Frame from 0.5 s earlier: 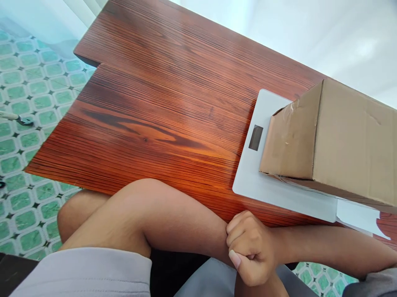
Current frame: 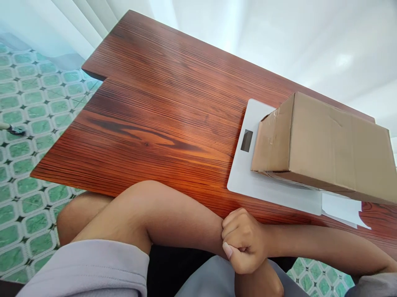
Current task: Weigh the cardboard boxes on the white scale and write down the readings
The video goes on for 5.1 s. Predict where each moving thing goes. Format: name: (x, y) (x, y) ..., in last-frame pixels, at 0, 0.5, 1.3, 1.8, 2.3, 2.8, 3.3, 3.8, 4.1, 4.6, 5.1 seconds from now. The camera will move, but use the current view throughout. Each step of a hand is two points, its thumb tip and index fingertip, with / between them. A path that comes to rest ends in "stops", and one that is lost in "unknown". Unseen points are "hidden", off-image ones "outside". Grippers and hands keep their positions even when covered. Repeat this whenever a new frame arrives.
brown cardboard box: (326, 148) (326, 148) (326, 148) (326, 148) (326, 148) (326, 148) (320, 152) (325, 156) (335, 154) (329, 128) (264, 94)
right hand: (228, 251)/(246, 251) (218, 244)/(238, 248) (218, 234)/(239, 241) (257, 231)/(275, 239) (291, 227)/(292, 237) outside (372, 187)/(353, 162) (376, 188)/(357, 166) (390, 190)/(369, 164) (396, 173)/(364, 143) (345, 144)/(326, 109)

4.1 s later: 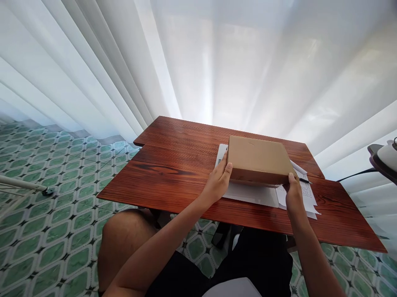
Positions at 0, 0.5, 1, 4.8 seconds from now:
brown cardboard box: (259, 161) (241, 148) (210, 140) (184, 152)
left hand: (231, 162)/(228, 150) (208, 151)/(211, 140) (171, 140)/(179, 131) (163, 152)/(162, 137)
right hand: (290, 173)/(286, 164) (273, 161)/(268, 153) (242, 152)/(240, 142) (210, 157)/(209, 148)

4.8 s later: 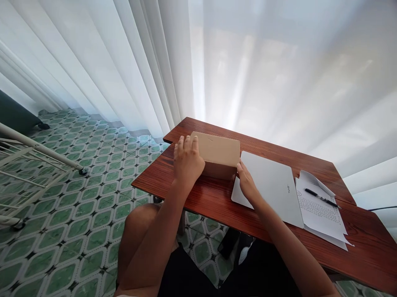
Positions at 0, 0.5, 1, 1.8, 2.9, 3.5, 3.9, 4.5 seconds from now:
black pen: (321, 198) (321, 198) (321, 198) (321, 198) (322, 196) (363, 228) (365, 227) (358, 225)
left hand: (195, 152)/(196, 137) (262, 197)/(273, 190) (282, 250)/(274, 245) (276, 237)/(284, 240) (338, 263)/(345, 258) (331, 259)/(338, 252) (329, 259)/(330, 251) (332, 259)/(326, 251)
right hand: (239, 162)/(235, 154) (265, 167)/(253, 167) (293, 196)/(291, 212) (330, 201)/(327, 194) (330, 202)/(328, 202) (340, 211)/(339, 211) (329, 209)/(337, 221) (328, 208)/(333, 220)

